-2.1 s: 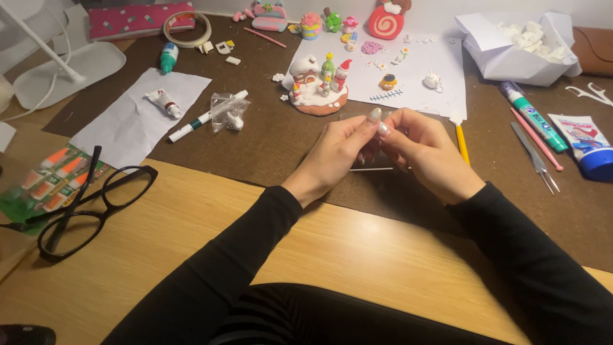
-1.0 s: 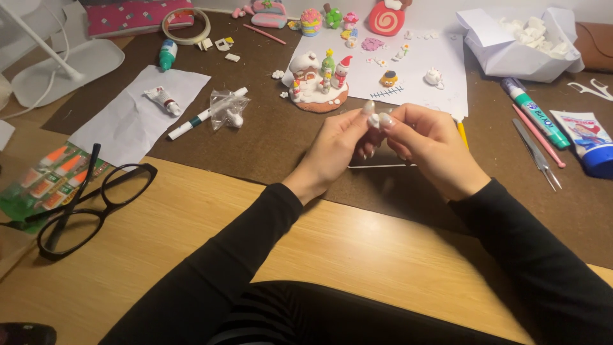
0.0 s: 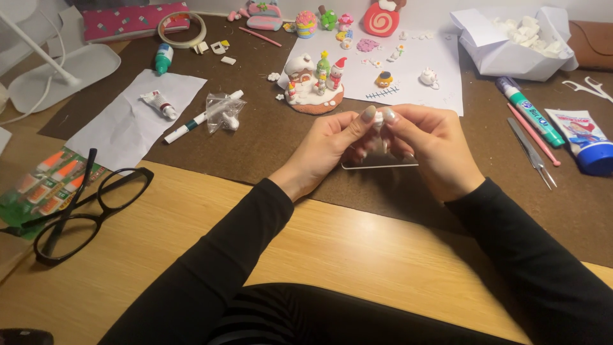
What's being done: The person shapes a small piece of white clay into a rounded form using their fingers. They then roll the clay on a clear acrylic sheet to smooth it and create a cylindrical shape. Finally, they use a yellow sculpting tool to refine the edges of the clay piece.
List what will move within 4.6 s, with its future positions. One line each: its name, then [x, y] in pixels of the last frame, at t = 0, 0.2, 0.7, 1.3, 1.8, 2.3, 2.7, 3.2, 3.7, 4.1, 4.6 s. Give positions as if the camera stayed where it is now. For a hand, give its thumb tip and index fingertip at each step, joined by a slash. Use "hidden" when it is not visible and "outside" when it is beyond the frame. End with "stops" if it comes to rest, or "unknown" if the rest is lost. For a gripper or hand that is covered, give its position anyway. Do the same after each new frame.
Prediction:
small piece of white clay: [378, 118] [378, 122] [373, 128] [374, 132] [375, 133] [378, 134] [377, 132] [379, 126] [383, 130] [392, 117] [387, 115]
left hand: [372, 112]/[377, 134] [373, 114]/[383, 121] [373, 112]/[386, 139] [371, 117]/[385, 142] [372, 116]/[386, 144] [376, 116]/[393, 144] [370, 117]/[385, 138] [365, 107]/[378, 136] [367, 112]/[388, 138] [374, 125]/[383, 124] [369, 120]/[376, 123]
right hand: [387, 114]/[375, 118] [376, 132]/[374, 116] [366, 141]/[369, 114] [372, 136]/[374, 126] [370, 136]/[370, 126] [375, 135]/[375, 131] [371, 134]/[371, 107] [366, 135]/[372, 122] [377, 132]/[381, 128] [381, 121]/[380, 111] [395, 106]/[385, 100]

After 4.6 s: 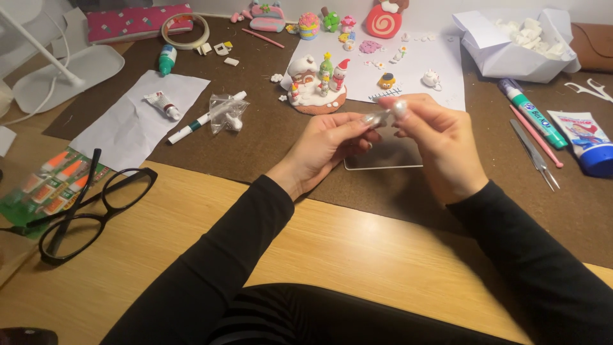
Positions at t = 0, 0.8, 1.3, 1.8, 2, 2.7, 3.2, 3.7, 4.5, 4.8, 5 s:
small piece of white clay: [388, 116] [373, 134] [369, 127] [372, 133] [373, 131] [378, 124] [374, 130] [370, 131] [358, 118] hidden hidden
left hand: [370, 121]/[377, 124] [379, 138]/[372, 141] [359, 114]/[364, 120] [380, 137]/[384, 137] [380, 138]/[382, 137] [377, 121]/[383, 134] [373, 119]/[374, 136] [368, 115]/[376, 125] [371, 125]/[371, 120] [394, 145]/[390, 159] [377, 150]/[380, 127]
right hand: [396, 107]/[387, 101] [373, 139]/[370, 129] [382, 135]/[380, 108] [378, 140]/[378, 131] [380, 138]/[382, 142] [383, 131]/[378, 121] [380, 135]/[374, 126] [383, 136]/[381, 135] [400, 131]/[375, 108] [382, 145]/[374, 134] [400, 140]/[382, 135]

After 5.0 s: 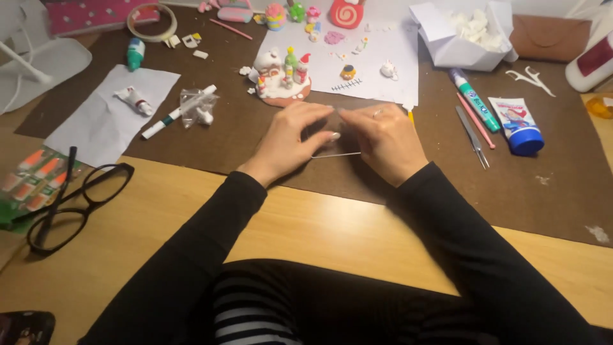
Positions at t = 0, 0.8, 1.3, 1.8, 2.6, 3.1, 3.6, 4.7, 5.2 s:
left hand: [334, 134]/[336, 112] [332, 137]/[339, 116] [332, 136]/[344, 111] [357, 142]/[360, 138] [348, 136]/[347, 129] [347, 151]/[361, 129] [354, 154]/[359, 126] [352, 119]/[365, 117] [365, 141]/[377, 115]
right hand: [356, 124]/[340, 119] [350, 168]/[354, 138] [369, 144]/[365, 110] [380, 135]/[379, 109] [375, 129]/[375, 108] [372, 127]/[375, 110] [369, 130]/[373, 111] [371, 135]/[378, 111] [376, 134]/[377, 110]

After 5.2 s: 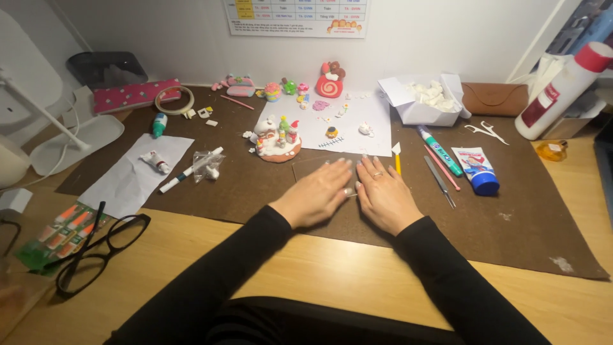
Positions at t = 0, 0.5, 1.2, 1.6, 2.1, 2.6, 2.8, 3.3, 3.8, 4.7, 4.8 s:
left hand: [346, 193]/[355, 170] [340, 191]/[347, 165] [324, 198]/[327, 176] [321, 187]/[322, 166] [325, 193]/[323, 171] [331, 180]/[329, 172] [314, 195]/[325, 183] [325, 203]/[339, 191] [354, 180]/[388, 170] [328, 213]/[341, 186] [332, 194]/[335, 170]
right hand: [358, 186]/[358, 166] [358, 186]/[358, 167] [358, 186]/[358, 166] [358, 186]/[358, 166] [358, 186]/[357, 166] [358, 186]/[357, 165] [358, 186]/[357, 166] [358, 186]/[356, 166] [361, 190]/[365, 188] [357, 186]/[356, 166] [358, 186]/[357, 166]

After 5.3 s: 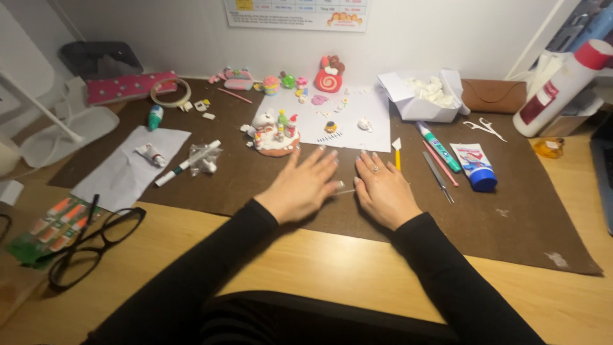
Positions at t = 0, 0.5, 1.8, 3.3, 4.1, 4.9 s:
left hand: [337, 186]/[338, 162] [340, 186]/[343, 165] [317, 162]/[332, 150] [316, 195]/[319, 168] [341, 188]/[346, 162] [324, 191]/[335, 181]

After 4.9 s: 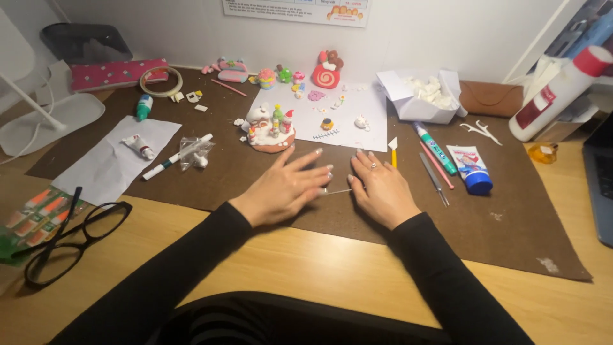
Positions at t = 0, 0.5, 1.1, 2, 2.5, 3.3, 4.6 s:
small piece of white clay: hidden [329, 168] hidden hidden [318, 149] [313, 198] hidden
left hand: [320, 190]/[331, 180] [325, 172]/[332, 164] [325, 161]/[325, 158] [337, 172]/[315, 173] [323, 152]/[326, 142] [327, 160]/[334, 151] [333, 181]/[332, 165]
right hand: [350, 179]/[351, 159] [352, 178]/[352, 159] [353, 178]/[353, 160] [353, 179]/[352, 160] [377, 160]/[377, 156] [391, 167]/[401, 161] [390, 169]/[402, 184]

